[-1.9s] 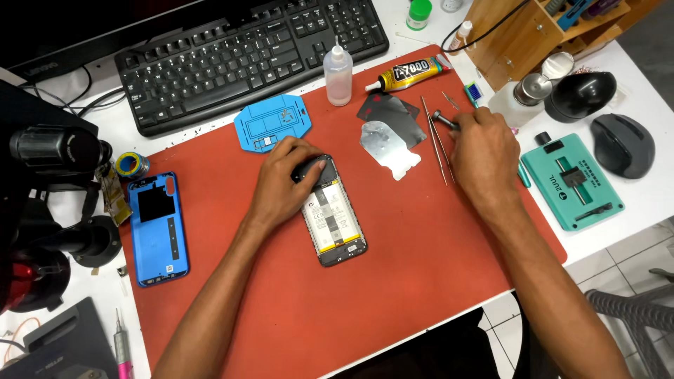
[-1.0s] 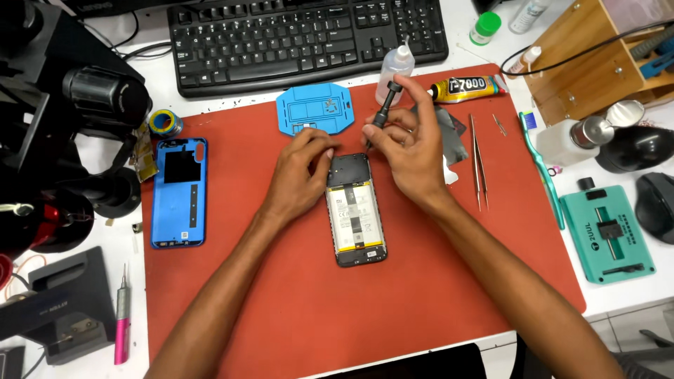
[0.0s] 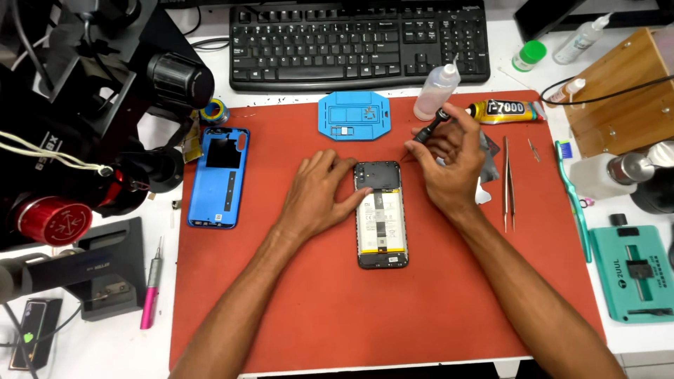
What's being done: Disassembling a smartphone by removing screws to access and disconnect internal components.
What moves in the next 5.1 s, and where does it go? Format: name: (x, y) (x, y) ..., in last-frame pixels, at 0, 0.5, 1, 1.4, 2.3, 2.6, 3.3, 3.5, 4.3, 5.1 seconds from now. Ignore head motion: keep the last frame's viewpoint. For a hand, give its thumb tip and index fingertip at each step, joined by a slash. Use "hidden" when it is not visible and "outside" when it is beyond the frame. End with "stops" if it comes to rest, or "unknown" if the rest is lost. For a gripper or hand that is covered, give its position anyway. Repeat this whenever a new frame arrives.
black precision screwdriver: (425, 133) (418, 123) (428, 133) (426, 134) (420, 128) (416, 132) (403, 140) (406, 137) stops
left hand: (366, 192)/(355, 164) (361, 196)/(352, 166) (358, 202)/(350, 172) (357, 201)/(349, 173) (358, 170)/(350, 162) (358, 173)/(349, 161) (356, 169)/(349, 161) (345, 163)/(339, 157) stops
right hand: (410, 142)/(452, 103) (402, 129)/(446, 91) (413, 138)/(456, 104) (412, 139)/(450, 104) (407, 135)/(437, 96) (403, 140)/(430, 101) (386, 152)/(403, 117) (395, 148)/(415, 114) (392, 151)/(417, 117) (403, 149)/(413, 114)

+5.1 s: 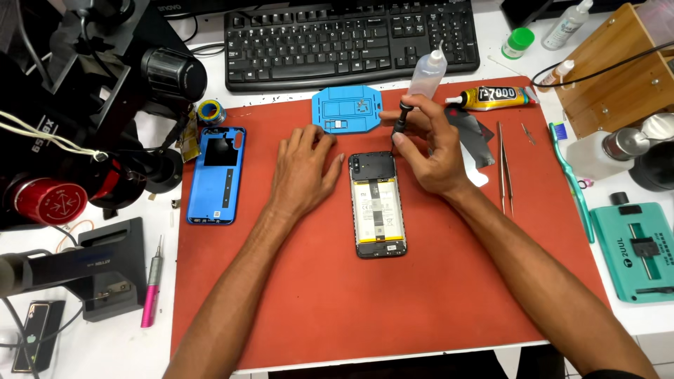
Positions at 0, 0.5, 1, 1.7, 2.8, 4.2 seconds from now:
left hand: (340, 159)/(333, 145) (340, 158)/(333, 145) (340, 158)/(333, 145) (346, 162)/(334, 147) (328, 158)/(327, 147) (341, 174)/(338, 142)

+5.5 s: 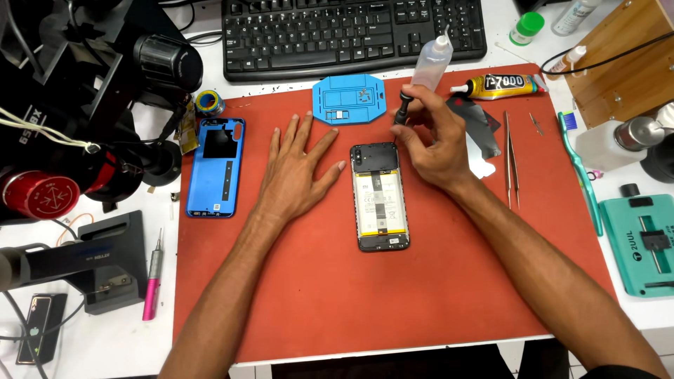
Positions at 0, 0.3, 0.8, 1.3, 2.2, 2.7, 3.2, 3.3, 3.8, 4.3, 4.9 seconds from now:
black precision screwdriver: (402, 113) (401, 114) (403, 114) (401, 116) (411, 109) (406, 94) (379, 80) (380, 81) (402, 93) (402, 103) (391, 113)
right hand: (392, 124)/(406, 87) (400, 121)/(405, 85) (393, 124)/(410, 86) (383, 137)/(407, 87) (406, 118)/(424, 77) (393, 107)/(406, 83) (364, 85)/(377, 75) (366, 85)/(379, 74) (390, 103)/(418, 63) (387, 115)/(412, 80) (379, 129)/(392, 90)

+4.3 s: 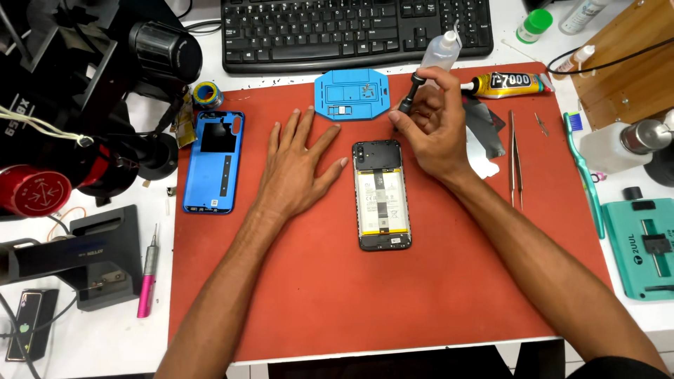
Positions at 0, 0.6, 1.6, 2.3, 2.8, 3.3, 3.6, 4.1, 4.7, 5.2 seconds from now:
black precision screwdriver: (409, 100) (397, 111) stops
right hand: (392, 112)/(419, 76) (384, 126)/(399, 86) (388, 127)/(402, 97) (387, 132)/(404, 92) (397, 123)/(405, 88) (389, 131)/(408, 90) (394, 124)/(403, 86) (388, 132)/(405, 90) (387, 136)/(407, 85) (393, 126)/(406, 84)

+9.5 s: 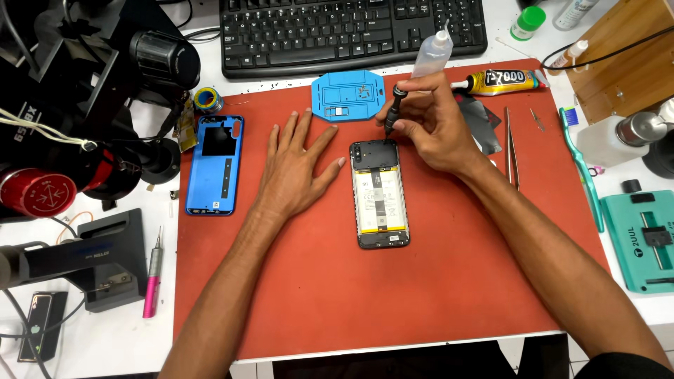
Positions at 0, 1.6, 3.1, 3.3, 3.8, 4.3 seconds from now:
black precision screwdriver: (394, 112) (392, 113) (396, 106) (399, 102) (397, 102) (378, 71)
right hand: (392, 120)/(399, 84) (384, 132)/(396, 88) (394, 118)/(406, 76) (394, 114)/(410, 72) (386, 119)/(409, 72) (362, 83)/(400, 42)

